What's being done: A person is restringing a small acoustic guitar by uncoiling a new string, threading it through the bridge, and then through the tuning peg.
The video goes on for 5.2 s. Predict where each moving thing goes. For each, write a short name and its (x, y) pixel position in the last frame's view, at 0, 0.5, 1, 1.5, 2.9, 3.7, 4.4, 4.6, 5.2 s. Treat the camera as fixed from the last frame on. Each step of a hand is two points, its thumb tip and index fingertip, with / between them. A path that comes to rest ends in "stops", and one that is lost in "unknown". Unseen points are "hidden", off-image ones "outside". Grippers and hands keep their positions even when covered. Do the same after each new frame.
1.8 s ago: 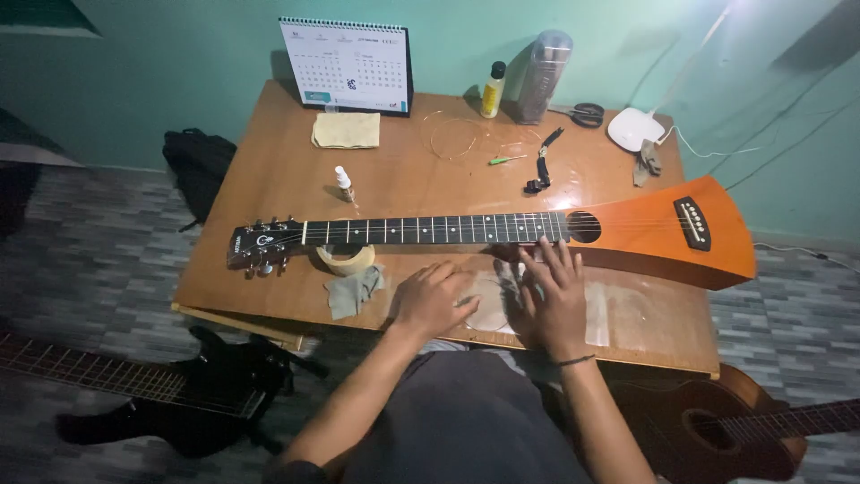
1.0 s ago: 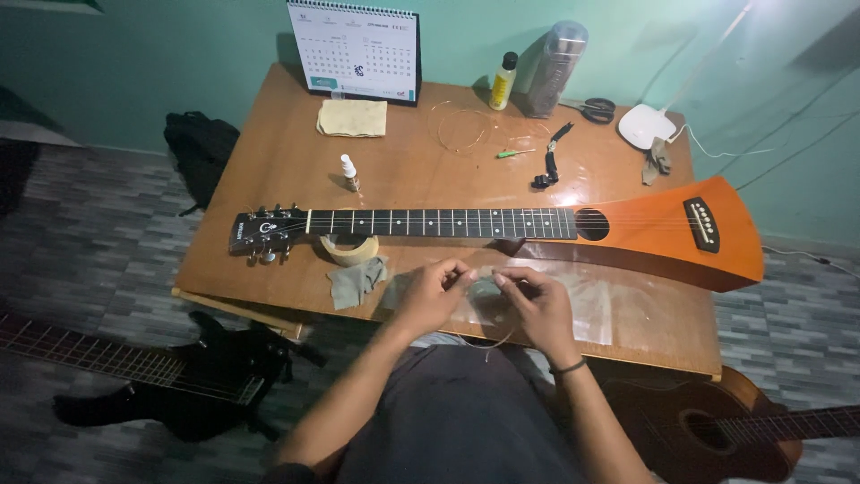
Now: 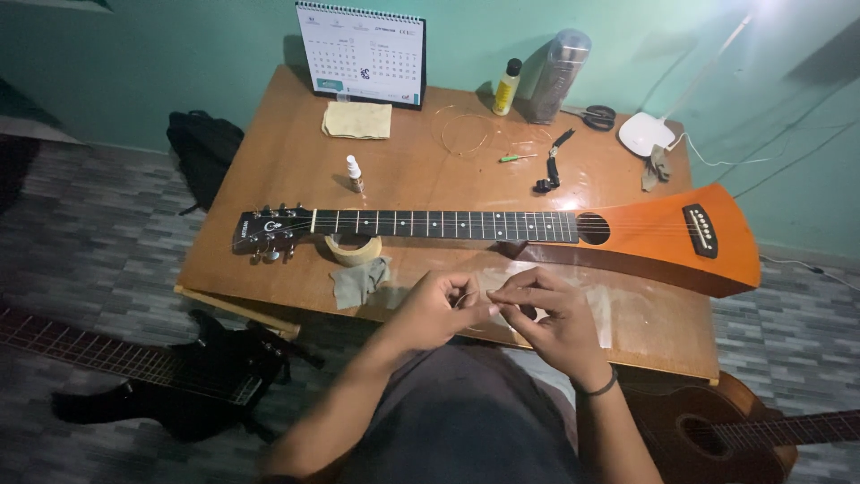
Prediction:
coiled guitar string: (489, 316) (484, 306) (489, 316) (485, 310) (478, 308) (484, 311) (479, 309) (481, 311) (474, 304)
left hand: (499, 311)/(468, 312) (488, 276)/(477, 301) (497, 306)/(472, 309) (484, 287)/(487, 274) (476, 276)/(484, 271) (492, 303)/(472, 303) (486, 286)/(491, 284) (489, 290)/(491, 287) (479, 279)/(472, 282)
right hand: (496, 305)/(491, 297) (507, 294)/(504, 270) (499, 304)/(510, 300) (499, 296)/(508, 282) (504, 286)/(494, 284) (497, 304)/(506, 294) (509, 286)/(497, 296) (500, 294)/(494, 298) (517, 278)/(507, 286)

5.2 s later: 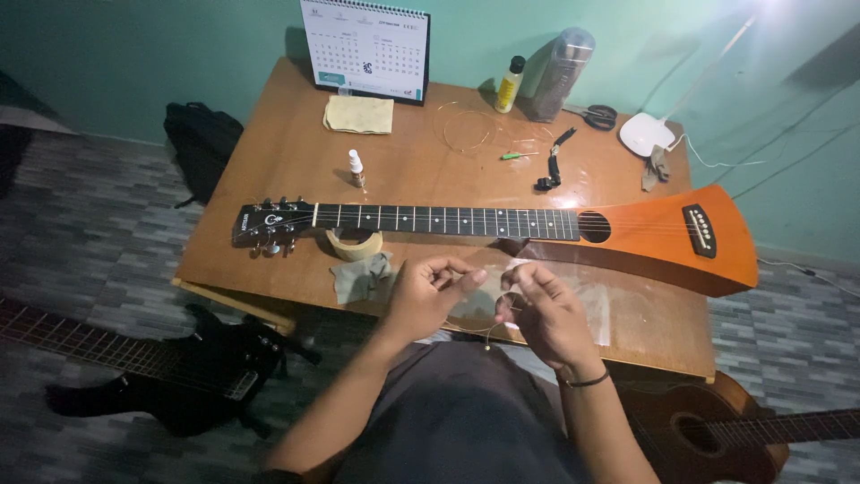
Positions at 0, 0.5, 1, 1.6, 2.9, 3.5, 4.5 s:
coiled guitar string: (477, 300) (471, 295) (473, 289) (472, 290) (471, 280) (472, 272) (468, 270)
left hand: (484, 274)/(476, 278) (458, 252)/(460, 271) (454, 249)/(449, 265) (458, 254)/(455, 274) (492, 279)/(474, 267) (495, 290)/(491, 295) (483, 285)/(482, 287)
right hand: (520, 275)/(510, 282) (552, 266)/(542, 273) (517, 291)/(506, 262) (490, 293)/(506, 260) (487, 314)/(496, 294) (494, 304)/(509, 290) (493, 296)/(490, 295)

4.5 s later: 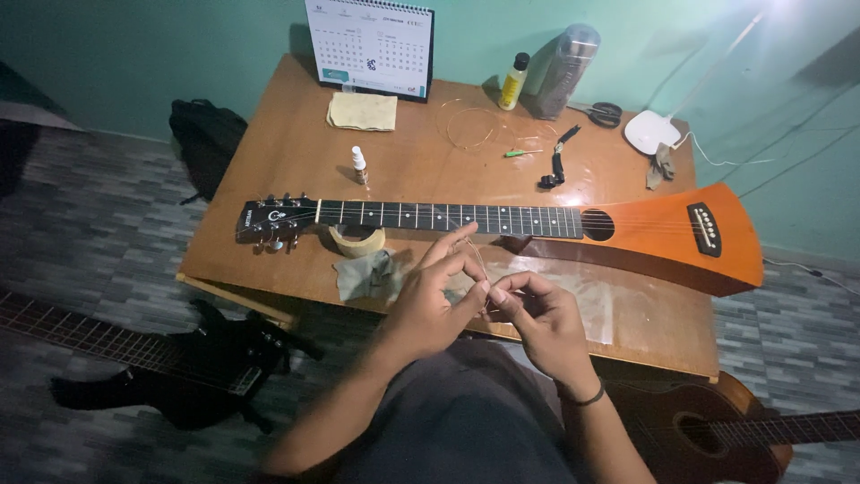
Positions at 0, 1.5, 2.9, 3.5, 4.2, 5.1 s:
coiled guitar string: (470, 269) (473, 268) (478, 287) (486, 285) (497, 284) (484, 290)
left hand: (485, 284)/(484, 286) (483, 284)/(483, 286) (466, 268)/(471, 271) (485, 274)/(490, 285) (486, 277)/(448, 282) (481, 264)/(433, 280)
right hand: (495, 295)/(493, 294) (490, 292)/(480, 293) (530, 276)/(522, 276) (501, 289)/(506, 281) (531, 284)/(531, 280) (512, 284)/(501, 272)

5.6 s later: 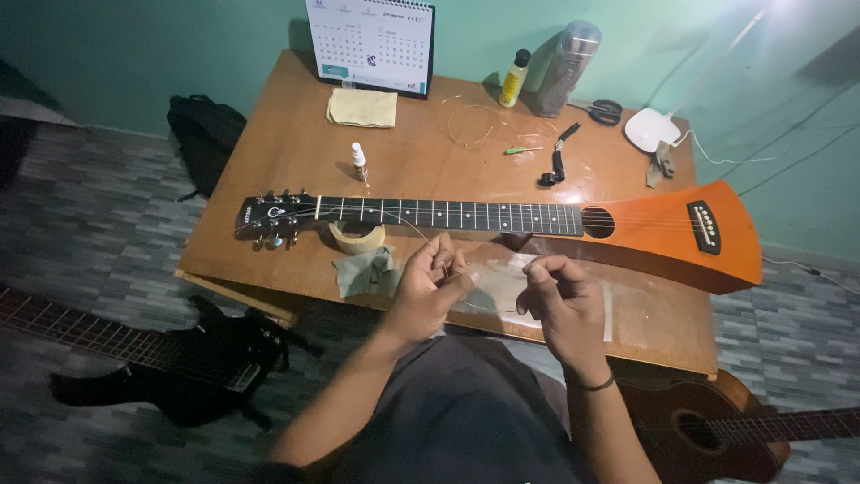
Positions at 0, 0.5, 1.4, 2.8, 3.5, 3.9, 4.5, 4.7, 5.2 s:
coiled guitar string: (486, 286) (489, 287) (485, 286) (479, 295) (475, 293) (467, 290) (492, 279) (489, 282) (485, 289)
left hand: (479, 275)/(438, 266) (483, 264)/(434, 272) (476, 259)/(436, 266) (484, 259)/(447, 276) (451, 236)/(427, 253) (449, 234)/(425, 251) (492, 282)/(447, 283) (480, 273)/(441, 286) (474, 258)/(430, 263)
right hand: (535, 269)/(524, 273) (530, 262)/(514, 278) (514, 277)/(515, 292) (497, 277)/(488, 287) (542, 281)/(525, 305) (548, 287)/(526, 331) (507, 270)/(534, 296) (500, 283)/(521, 275) (533, 275)/(536, 247)

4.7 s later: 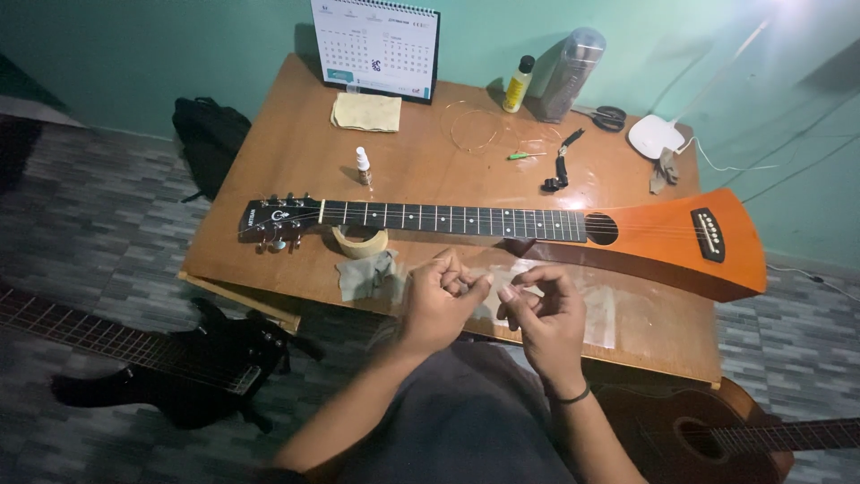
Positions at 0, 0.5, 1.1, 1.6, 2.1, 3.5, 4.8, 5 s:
left hand: (483, 280)/(444, 292) (478, 265)/(433, 270) (488, 272)/(447, 277) (474, 254)/(437, 266) (488, 266)/(445, 285) (484, 263)/(440, 292) (485, 276)/(454, 298) (486, 276)/(447, 286)
right hand: (503, 290)/(525, 282) (537, 283)/(540, 254) (509, 279)/(501, 284) (516, 291)/(499, 292) (534, 267)/(528, 255) (520, 270)/(514, 256) (541, 270)/(542, 250) (548, 267)/(553, 249)

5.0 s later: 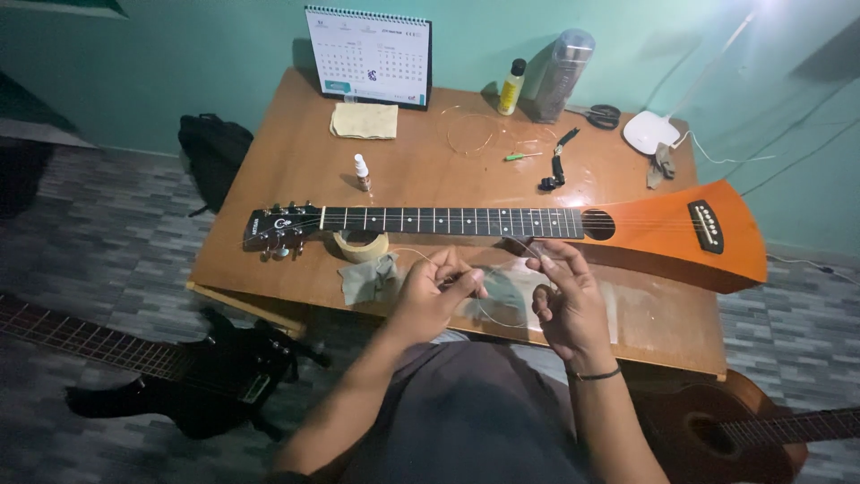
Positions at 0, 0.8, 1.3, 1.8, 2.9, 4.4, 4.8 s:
coiled guitar string: (503, 286) (504, 283) (496, 281) (494, 288) (466, 285) stops
left hand: (482, 273)/(444, 285) (479, 267)/(444, 278) (472, 263)/(436, 275) (457, 255)/(428, 273) (434, 234)/(412, 258) (449, 244)/(423, 260) (447, 242)/(423, 257)
right hand: (545, 263)/(549, 246) (556, 260)/(564, 243) (534, 263)/(547, 246) (546, 262)/(563, 249) (506, 292)/(498, 263) (501, 297)/(494, 307) (504, 301)/(515, 313)

